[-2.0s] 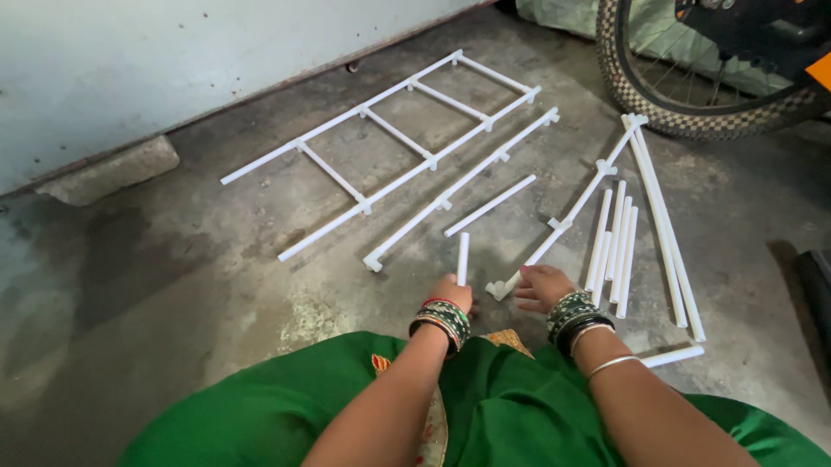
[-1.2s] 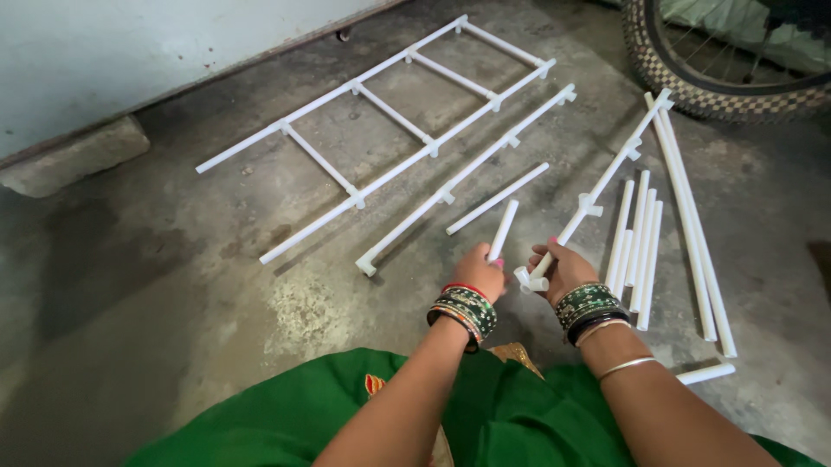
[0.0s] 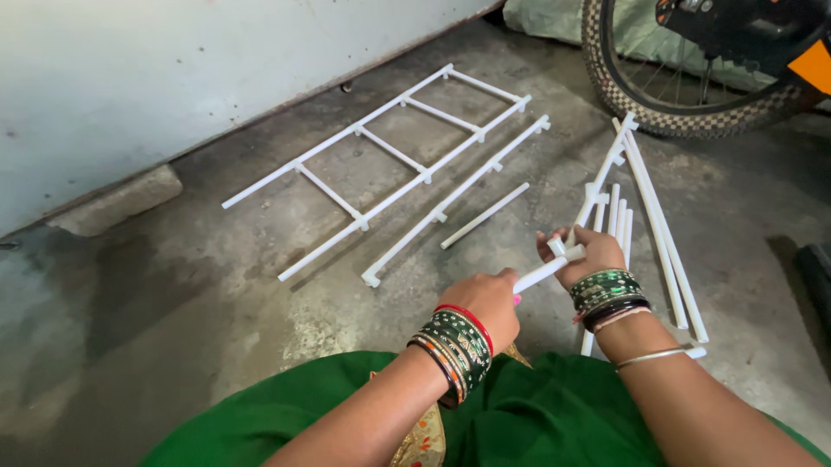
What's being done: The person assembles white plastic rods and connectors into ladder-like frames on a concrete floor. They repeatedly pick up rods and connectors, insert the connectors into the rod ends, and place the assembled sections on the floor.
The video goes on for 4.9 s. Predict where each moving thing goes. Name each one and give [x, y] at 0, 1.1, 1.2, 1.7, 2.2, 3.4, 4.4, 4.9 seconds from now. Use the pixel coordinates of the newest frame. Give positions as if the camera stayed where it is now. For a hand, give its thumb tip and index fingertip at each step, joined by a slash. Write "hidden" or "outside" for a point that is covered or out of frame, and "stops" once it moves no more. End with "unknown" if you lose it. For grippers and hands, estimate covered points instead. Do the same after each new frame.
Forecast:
short white rod: [522, 284] [530, 306] [528, 310] [520, 315] [516, 306] [508, 278] [380, 255] [407, 248]
long white rod with connectors: [602, 175] [606, 182] [606, 183] [602, 185] [603, 188] [601, 180] [625, 223] [662, 236]
left hand: [507, 301]/[508, 294] [521, 329]/[516, 316] [520, 329]/[521, 323] [525, 325]/[527, 328] [513, 319]/[512, 314] [498, 296]/[494, 286] [375, 258]/[396, 262] [411, 249]/[412, 260]
right hand: [574, 228]/[570, 229] [562, 255]/[561, 251] [562, 257]/[560, 254] [563, 254]/[560, 255] [563, 252]/[563, 250] [545, 241]/[541, 242] [610, 217]/[591, 218] [609, 233]/[614, 220]

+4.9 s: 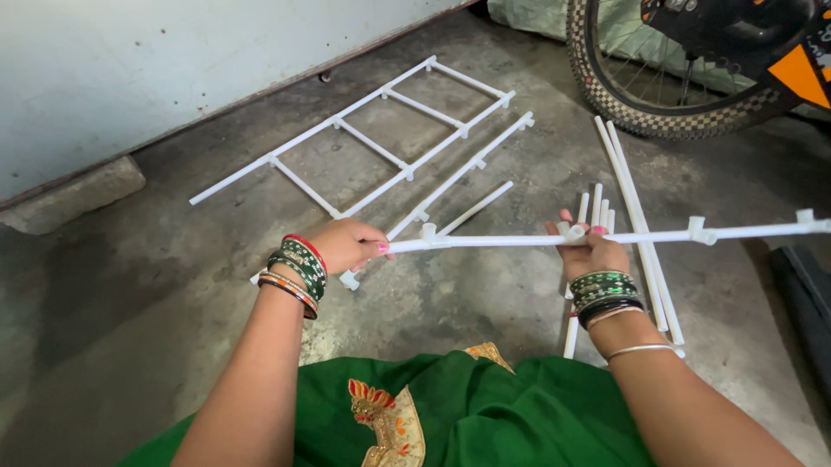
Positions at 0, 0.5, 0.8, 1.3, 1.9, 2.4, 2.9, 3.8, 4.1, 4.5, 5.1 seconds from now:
short white rod: [379, 249] [395, 253] [428, 258] [448, 264] [450, 262] [411, 329] [398, 322] [406, 324] stops
long white rod with connectors: [638, 237] [647, 232] [687, 218] [689, 226] [689, 238] [634, 197] [542, 188] stops
left hand: [384, 249]/[387, 260] [401, 253]/[404, 263] [442, 258]/[439, 262] [457, 262]/[455, 264] [460, 268]/[460, 260] [422, 335]/[418, 322] [409, 331]/[399, 321] [497, 319]/[497, 301] [597, 323]/[602, 305] [758, 368]/[758, 344] [806, 387]/[805, 366]
right hand: [587, 231]/[591, 218] [602, 228]/[604, 222] [640, 221]/[609, 213] [536, 244]/[536, 241] [541, 250]/[544, 244] [492, 275]/[488, 273] [497, 255]/[492, 257] [598, 267]/[594, 270] [702, 260]/[692, 260] outside outside

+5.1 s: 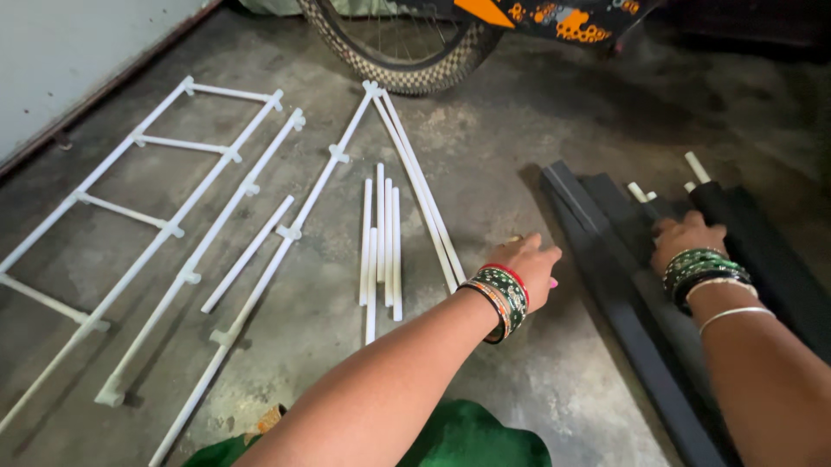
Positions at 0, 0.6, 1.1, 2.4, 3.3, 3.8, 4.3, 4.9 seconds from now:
long white rod with connectors: [219, 226] [219, 226] [219, 226] [219, 226] [256, 173] [257, 167] [297, 155] [297, 154]
white plastic connector: [607, 219] [570, 203] [452, 218] hidden hidden hidden [229, 311] [208, 318]
white plastic connector: hidden [591, 208] [474, 224] hidden hidden hidden [274, 278] [274, 278]
left hand: [553, 282]/[551, 264] [569, 253]/[549, 219] [464, 210]/[466, 204] [170, 319]/[166, 302] [270, 254]/[282, 255] [261, 273]/[264, 273] [237, 306]/[236, 295] [282, 287]/[281, 263]
right hand: [659, 249]/[655, 227] [577, 218]/[582, 198] [462, 234]/[451, 204] [337, 279]/[333, 267] [291, 256]/[289, 262] [295, 257]/[296, 258] [353, 225]/[357, 228] [352, 221]/[355, 223]

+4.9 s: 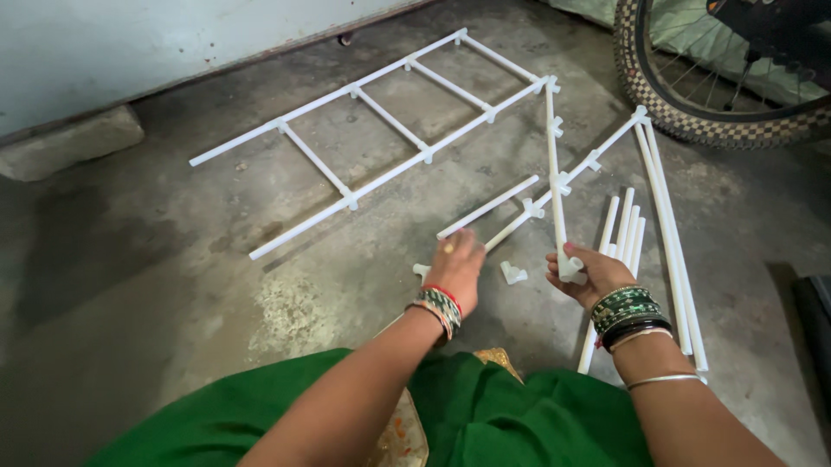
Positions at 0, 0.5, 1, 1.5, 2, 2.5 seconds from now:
long white rod with connectors: [553, 158] [581, 147] [598, 147] [595, 154] [597, 151] [604, 149]
short white rod: [606, 233] [606, 233] [565, 233] [534, 223] stops
short white rod: [591, 340] [591, 340] [561, 270] [529, 272] stops
short white rod: [623, 230] [623, 230] [623, 230] [604, 242] [588, 233] [588, 233]
short white rod: [630, 243] [630, 243] [630, 243] [607, 256] [600, 259] [600, 259]
short white rod: [638, 252] [638, 252] [638, 252] [612, 274] [607, 267] [607, 267]
short white rod: [660, 397] [660, 397] [660, 397] [660, 397] [660, 397] [596, 323]
left hand: [470, 273]/[479, 249] [579, 348]/[606, 321] [557, 308]/[569, 296] [569, 327]/[587, 297] [611, 392]/[645, 360] [583, 323]/[592, 307]
right hand: [567, 246]/[562, 248] [643, 233]/[630, 234] [703, 235]/[690, 231] [677, 247]/[662, 242] [686, 245]/[672, 244] [700, 247]/[687, 246]

